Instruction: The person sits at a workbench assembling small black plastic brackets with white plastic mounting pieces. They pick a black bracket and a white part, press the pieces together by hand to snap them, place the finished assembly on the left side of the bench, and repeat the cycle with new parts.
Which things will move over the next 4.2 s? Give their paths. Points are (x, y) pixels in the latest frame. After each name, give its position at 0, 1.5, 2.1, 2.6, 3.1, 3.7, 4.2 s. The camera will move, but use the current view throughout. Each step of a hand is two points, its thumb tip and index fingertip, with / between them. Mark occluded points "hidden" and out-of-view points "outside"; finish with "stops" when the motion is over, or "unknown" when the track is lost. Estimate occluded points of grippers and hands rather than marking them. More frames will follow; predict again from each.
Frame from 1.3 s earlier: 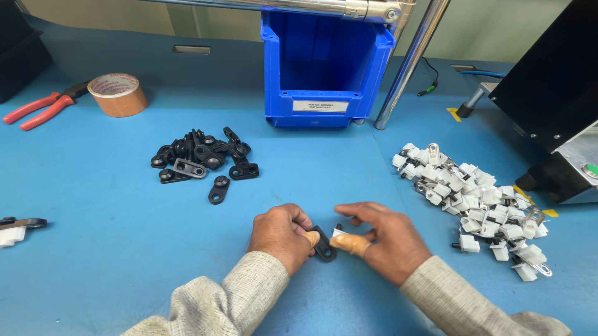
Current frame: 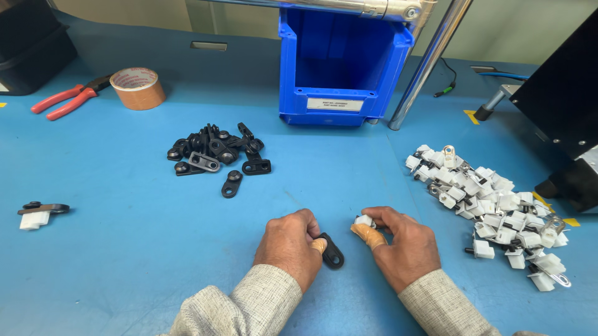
black plastic bracket: (331, 253) (345, 241) (344, 236) (354, 248) (350, 244) (350, 238) (345, 237)
white mounting piece with metal tab: (364, 221) (354, 241) (354, 228) (350, 228) (353, 226) (355, 232) (347, 241)
left hand: (321, 247)/(314, 242) (340, 231)/(341, 243) (338, 252)/(335, 247) (339, 240)/(340, 252) (347, 243)/(332, 235) (363, 253)/(350, 227) (358, 254)/(349, 228)
right hand: (364, 236)/(368, 212) (370, 248)/(354, 228) (357, 243)/(348, 219) (356, 234)/(346, 219) (351, 232)/(349, 216) (367, 234)/(360, 225) (357, 235)/(355, 239)

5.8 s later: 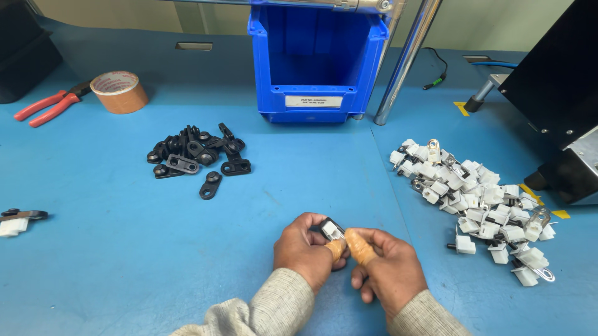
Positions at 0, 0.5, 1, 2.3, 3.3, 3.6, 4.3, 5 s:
black plastic bracket: (327, 228) (330, 233) (339, 221) (338, 232) (337, 226) (339, 227) (335, 224) (341, 230)
white mounting piece with metal tab: (332, 231) (340, 233) (342, 223) (341, 235) (339, 227) (342, 227) (336, 226) (346, 231)
left hand: (339, 244)/(333, 226) (347, 246)/(333, 235) (337, 228)/(342, 231) (346, 239)/(339, 240) (341, 228)/(338, 236) (345, 230)/(338, 235) (337, 228)/(337, 235) (352, 234)/(344, 236)
right hand: (356, 249)/(349, 239) (361, 244)/(345, 233) (362, 211)/(350, 223) (357, 216)/(352, 220) (351, 224)/(349, 233) (368, 236)/(358, 221) (354, 257)/(345, 234) (362, 218)/(356, 218)

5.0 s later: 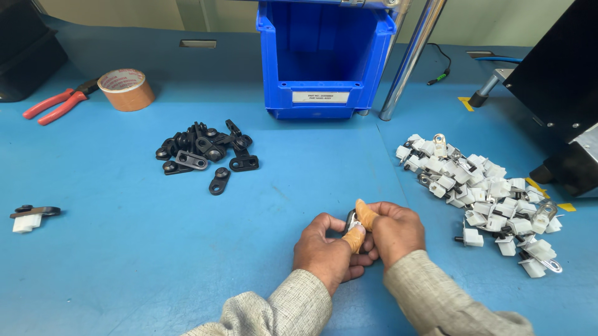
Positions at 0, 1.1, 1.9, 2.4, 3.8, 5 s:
black plastic bracket: (350, 223) (359, 226) (304, 239) (64, 191) (53, 193) (53, 193)
white mounting piece with metal tab: (355, 225) (361, 228) (302, 231) (50, 188) (43, 188) (43, 188)
black plastic bracket: (219, 181) (219, 181) (219, 181) (219, 181) (306, 221) (343, 231)
white mounting piece with metal tab: (472, 238) (472, 238) (472, 238) (473, 231) (374, 221) (354, 232)
left hand: (359, 229)/(350, 231) (361, 231)/(355, 234) (303, 241)/(304, 222) (68, 194)/(45, 161) (302, 213)/(289, 215) (336, 226)/(339, 236)
right hand: (368, 214)/(362, 213) (371, 231)/(367, 206) (351, 239)/(346, 220) (470, 242)/(467, 223) (371, 229)/(374, 206) (368, 245)/(354, 224)

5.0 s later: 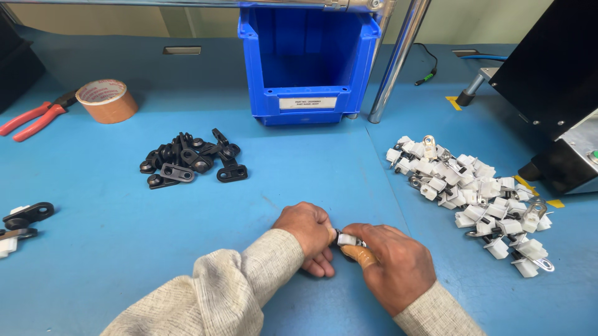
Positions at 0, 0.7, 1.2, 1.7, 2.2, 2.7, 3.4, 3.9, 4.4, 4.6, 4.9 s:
black plastic bracket: (336, 239) (344, 251) (341, 254) (333, 246) (329, 237) (336, 249) (333, 242) (337, 248) (337, 248) (331, 244) (334, 243)
white mounting piece with metal tab: (348, 240) (346, 234) (345, 237) (338, 245) (338, 232) (338, 230) (337, 232) (342, 239) stops
left hand: (330, 231)/(333, 241) (334, 228)/(332, 238) (321, 248)/(320, 255) (317, 233)/(325, 247) (335, 257)/(325, 260) (323, 239)/(328, 252) (338, 247)/(328, 229) (338, 253)/(333, 233) (339, 259)/(335, 229) (343, 252)/(334, 229) (339, 253)/(331, 225)
right hand: (363, 250)/(347, 229) (342, 241)/(345, 223) (343, 247)/(347, 224) (348, 251)/(337, 234) (340, 238)/(337, 221) (342, 237)/(335, 219) (343, 243)/(333, 216) (347, 244)/(341, 224) (349, 240)/(346, 235) (350, 233)/(345, 232) (350, 238)/(344, 243)

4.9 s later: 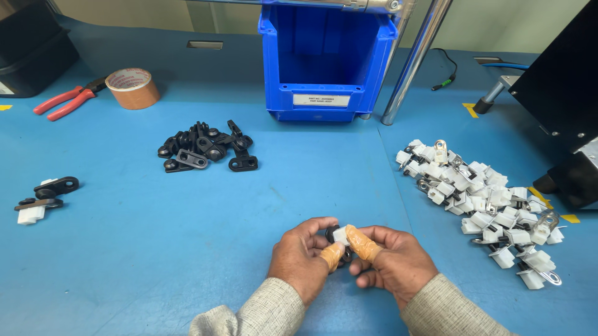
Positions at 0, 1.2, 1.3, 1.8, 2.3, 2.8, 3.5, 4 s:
black plastic bracket: (336, 239) (340, 244) (340, 241) (337, 240) (334, 238) (340, 222) (338, 220) (334, 219)
white mounting piece with metal tab: (342, 236) (345, 251) (343, 248) (340, 246) (337, 243) (342, 223) (342, 220) (338, 219)
left hand: (342, 251)/(336, 223) (353, 266)/(344, 238) (351, 261)/(346, 235) (351, 260)/(348, 236) (351, 253)/(339, 237) (337, 228)/(337, 230) (344, 227)/(340, 229) (342, 225)/(339, 231)
right hand: (354, 237)/(348, 241) (363, 263)/(354, 244) (364, 266)/(357, 243) (361, 255)/(355, 253) (356, 249)/(354, 245) (370, 213)/(362, 213) (362, 231)/(352, 222) (356, 228)/(348, 223)

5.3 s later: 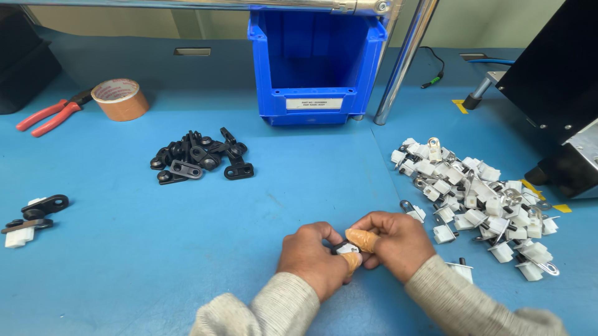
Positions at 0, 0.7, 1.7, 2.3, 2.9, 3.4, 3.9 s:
black plastic bracket: (342, 246) (342, 243) (343, 233) (341, 229) (340, 228) (341, 225) (319, 235)
white mounting piece with metal tab: (349, 249) (347, 246) (345, 236) (345, 231) (343, 229) (339, 227) (324, 236)
left hand: (362, 256)/(343, 250) (354, 249)/(344, 245) (349, 244)/(338, 243) (350, 239)/(340, 240) (351, 235)/(343, 239) (351, 227)/(346, 238) (339, 244)/(332, 228)
right hand: (355, 235)/(351, 236) (359, 231)/(354, 235) (368, 225)/(355, 221) (370, 234)/(360, 222) (376, 244)/(362, 225) (375, 256)/(372, 236) (361, 245)/(355, 217)

